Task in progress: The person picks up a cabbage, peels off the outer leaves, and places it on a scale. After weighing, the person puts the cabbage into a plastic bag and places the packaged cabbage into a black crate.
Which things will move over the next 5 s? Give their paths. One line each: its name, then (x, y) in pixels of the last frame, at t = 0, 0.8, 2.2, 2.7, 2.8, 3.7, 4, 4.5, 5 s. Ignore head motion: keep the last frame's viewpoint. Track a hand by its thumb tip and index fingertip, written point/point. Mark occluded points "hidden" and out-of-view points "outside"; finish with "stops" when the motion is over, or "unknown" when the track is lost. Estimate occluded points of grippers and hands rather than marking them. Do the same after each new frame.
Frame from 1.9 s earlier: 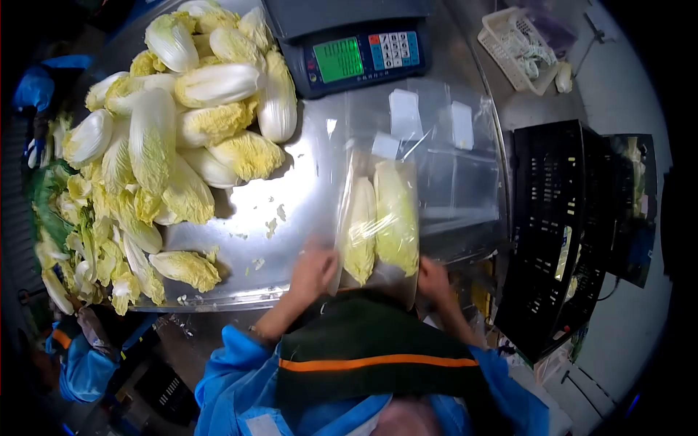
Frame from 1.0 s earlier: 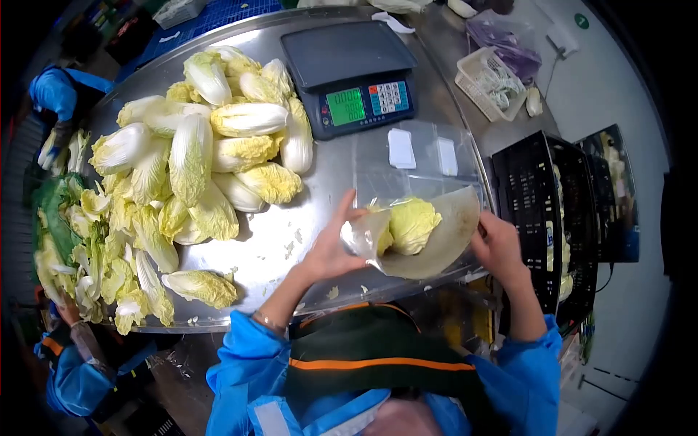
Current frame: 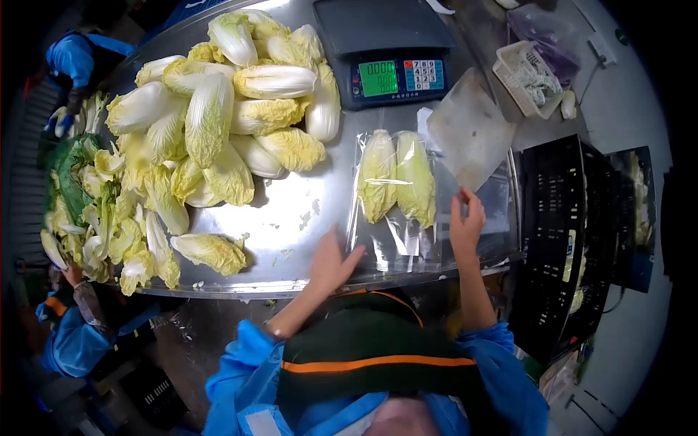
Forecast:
clear bag of two cabbages: (397, 185) (391, 189) (395, 186) (382, 282) (383, 287) (642, 249) (594, 301) (582, 309) (561, 316)
translucent plastic sheet: (471, 131) (470, 129) (470, 129) (470, 129) (470, 129) (461, 122) (450, 120) (450, 121) (452, 162)
left hand: (356, 250)/(339, 231) (345, 256)/(344, 254) (316, 202)/(318, 197) (317, 260)/(318, 275) (326, 280)/(321, 295) (441, 147)/(443, 116) (441, 125)/(437, 97) (448, 113)/(448, 84) (437, 156)/(441, 140)
right hand: (449, 203)/(455, 192) (364, 273)/(358, 267) (456, 231)/(460, 226) (443, 279)/(440, 290) (420, 303)/(419, 309) (647, 284)/(641, 268) (602, 323)/(596, 313) (571, 334)/(582, 312) (562, 327)/(568, 314)

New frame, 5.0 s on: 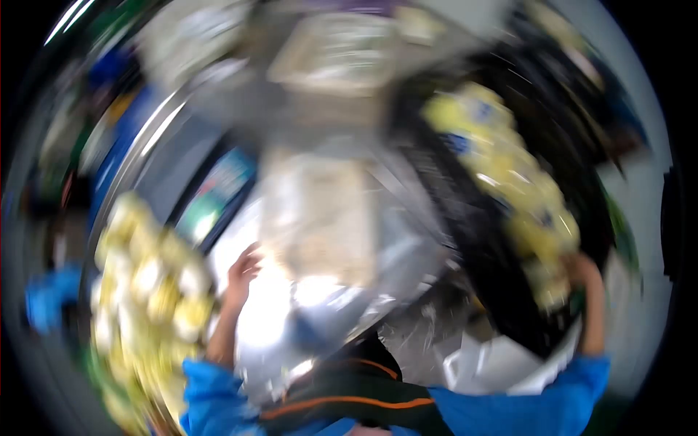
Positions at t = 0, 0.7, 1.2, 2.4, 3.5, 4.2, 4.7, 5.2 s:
translucent plastic sheet: (318, 218) (267, 319) stops
pale green napa cabbage: hidden (134, 327) (135, 238) (158, 179) (158, 179) (158, 179) (158, 179) (146, 236)
yellow-white napa cabbage: (107, 332) (107, 332) (107, 332) hidden (153, 316) (145, 205) stops
white napa cabbage with yellow tip: (169, 295) (169, 295) (169, 295) (213, 321) (173, 375) (199, 386) (163, 370) (168, 372)
left hand: (256, 269)/(254, 249) (142, 343)/(122, 343) (125, 349)/(104, 338) (138, 345)/(119, 333) (145, 341)/(145, 329) (201, 390)/(203, 361) (182, 379)/(159, 369) (172, 353)/(153, 338)
right hand: (558, 285)/(559, 262) (230, 367)/(227, 355) (136, 262)/(137, 236) (206, 336)/(206, 321) (146, 333)/(149, 305) (279, 280)/(275, 251) (161, 192)/(180, 160) (148, 253)/(152, 228)

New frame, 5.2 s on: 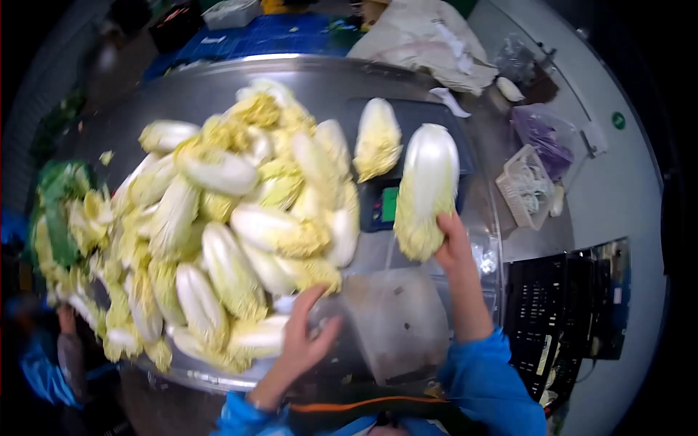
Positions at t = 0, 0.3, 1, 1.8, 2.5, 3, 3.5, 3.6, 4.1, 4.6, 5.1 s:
pale green napa cabbage: (426, 191) (307, 333) (183, 324) (193, 351) (193, 363) (200, 355) (209, 367) (213, 366) (246, 387) (203, 361) (211, 371)
outer cabbage leaf: hidden hidden (96, 353) (87, 325) (87, 325) (87, 325) (87, 325) (87, 325) hidden hidden hidden
outer cabbage leaf: hidden hidden hidden hidden hidden hidden (146, 434) (148, 431) (118, 342) (73, 369) (73, 369)
left hand: (335, 324)/(319, 289) (302, 384)/(274, 325) (119, 389)/(90, 376) (203, 401)/(184, 381) (166, 380)/(145, 334) (202, 414)/(165, 377) (183, 406)/(183, 392) (175, 404)/(179, 391) (75, 305)/(74, 300) (221, 404)/(180, 348) (203, 401)/(180, 372)
right hand: (433, 214)/(430, 190) (326, 344)/(319, 285) (150, 327)/(163, 282) (186, 361)/(192, 303) (177, 363)/(176, 316) (189, 365)/(192, 313) (217, 355)/(219, 313) (225, 350)/(226, 312) (243, 376)/(223, 370) (210, 390)/(204, 309) (222, 396)/(217, 317)

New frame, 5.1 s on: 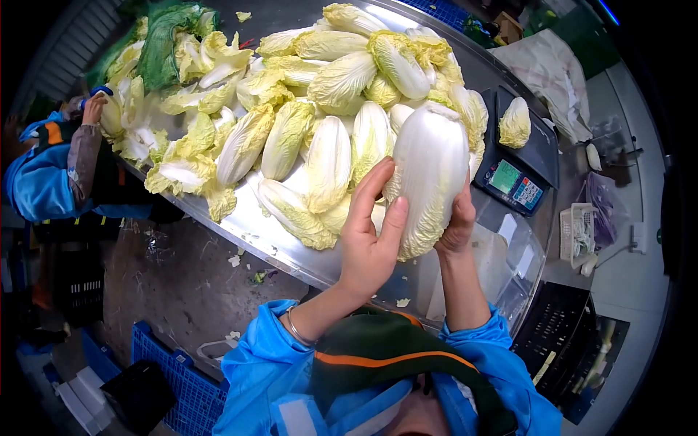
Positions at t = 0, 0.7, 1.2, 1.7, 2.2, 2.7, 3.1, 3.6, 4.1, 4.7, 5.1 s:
translucent plastic sheet: (474, 272) (474, 272) (474, 272) (474, 272) (474, 272) (474, 272) (474, 272) (474, 272) (474, 272) (498, 288) (499, 340)
pale green napa cabbage: (428, 180) (428, 183) (418, 183) (452, 177) (455, 189) (547, 158) (539, 153) (497, 280) (484, 291) hidden hidden
yellow-white napa cabbage: (515, 122) (515, 122) (515, 122) (515, 122) (515, 122) (515, 122) (520, 125) (481, 269) (462, 278) hidden hidden
clear plastic bag: hidden hidden hidden hidden hidden hidden hidden hidden (535, 243) (535, 243) (514, 254)
outer cabbage leaf: hidden (399, 183) (388, 180) (208, 89) hidden hidden hidden hidden hidden hidden hidden
left hand: (406, 206)/(390, 167) (417, 212)/(398, 171) (419, 213)/(404, 182) (247, 143)/(214, 102) (447, 267)/(469, 238) (504, 165)/(514, 144) (530, 136)/(525, 106) (487, 268)/(481, 255) (445, 261)/(440, 256) (482, 267)/(482, 258) (470, 277)/(470, 273)
right hand: (462, 193)/(445, 143) (439, 211)/(461, 149) (422, 211)/(467, 151) (495, 163)/(455, 138) (477, 210)/(464, 185) (551, 158)/(559, 153) (542, 160)/(552, 153) (498, 292)/(510, 279) (497, 266)/(499, 254) (519, 283)/(516, 280) (513, 341)/(512, 337)

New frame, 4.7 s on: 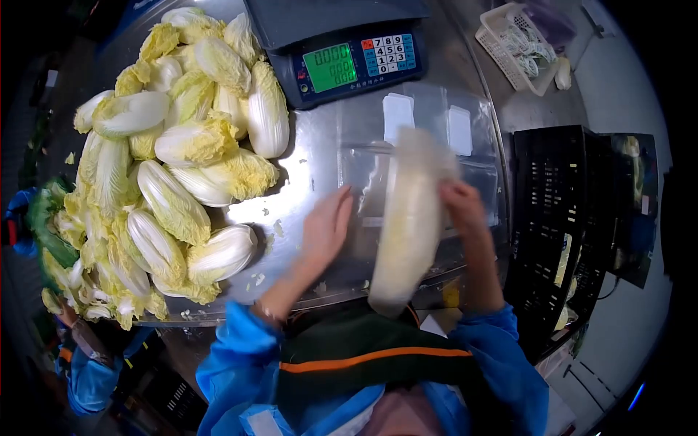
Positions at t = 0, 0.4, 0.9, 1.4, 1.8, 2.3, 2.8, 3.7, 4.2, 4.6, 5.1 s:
translucent plastic sheet: (412, 218) (448, 290) (400, 318) (399, 239) (375, 240) (402, 247) (417, 225) (465, 101) stops
pale green napa cabbage: hidden hidden hidden (421, 239) (399, 247) (452, 220) (410, 224) (389, 188) stops
yellow-white napa cabbage: hidden hidden hidden (381, 251) (358, 247) (376, 186) (364, 209) (347, 192) stops
clear plastic bag: (376, 153) (392, 171) (402, 180) (389, 188) (373, 202) (434, 246) (391, 233) (365, 214) (359, 220) stops
left hand: (360, 214)/(358, 199) (373, 218)/(371, 213) (373, 214)/(372, 210) (382, 208)/(363, 186) (338, 241)/(333, 229) (322, 232)/(323, 232) (355, 259)/(317, 180) (333, 296)/(327, 270) (312, 280)/(313, 281) (308, 277)/(312, 277) (312, 278)/(318, 279)
right hand: (442, 191)/(437, 188) (471, 283)/(468, 276) (419, 325)/(414, 315) (446, 205)/(450, 186) (420, 249)/(415, 243) (496, 253)/(496, 264) (496, 245)/(494, 236) (410, 213)/(414, 193) (323, 291)/(319, 288) (371, 320)/(371, 317) (358, 316)/(356, 311)

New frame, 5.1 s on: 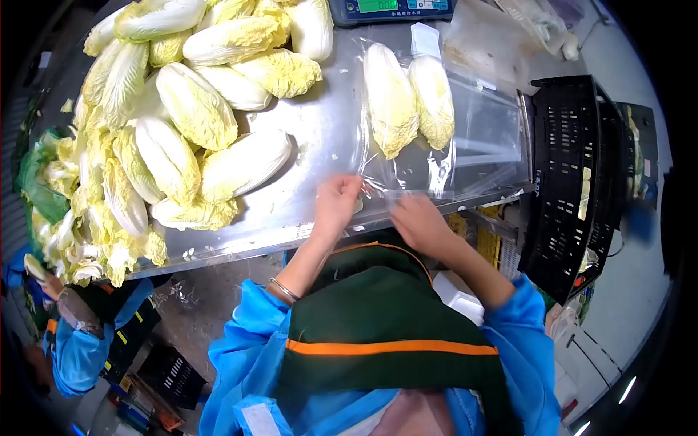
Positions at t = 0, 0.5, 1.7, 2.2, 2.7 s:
translucent plastic sheet: (491, 44) (491, 44) (491, 44) (498, 49) (439, 116)
pale green napa cabbage: (432, 101) (432, 101) (451, 199) (610, 181) hidden
yellow-white napa cabbage: (390, 100) (390, 100) (402, 177) (630, 148) hidden
clear plastic bag: (408, 118) (413, 112) (439, 182) (627, 157) hidden
left hand: (357, 181)/(362, 187) (358, 181)/(375, 167) (416, 190)/(426, 136) (489, 81)/(504, 58) (459, 171)/(453, 136)
right hand: (406, 229)/(403, 223) (478, 181)/(473, 168) (447, 204)/(461, 174) (637, 179)/(627, 162) (610, 145)/(614, 146)

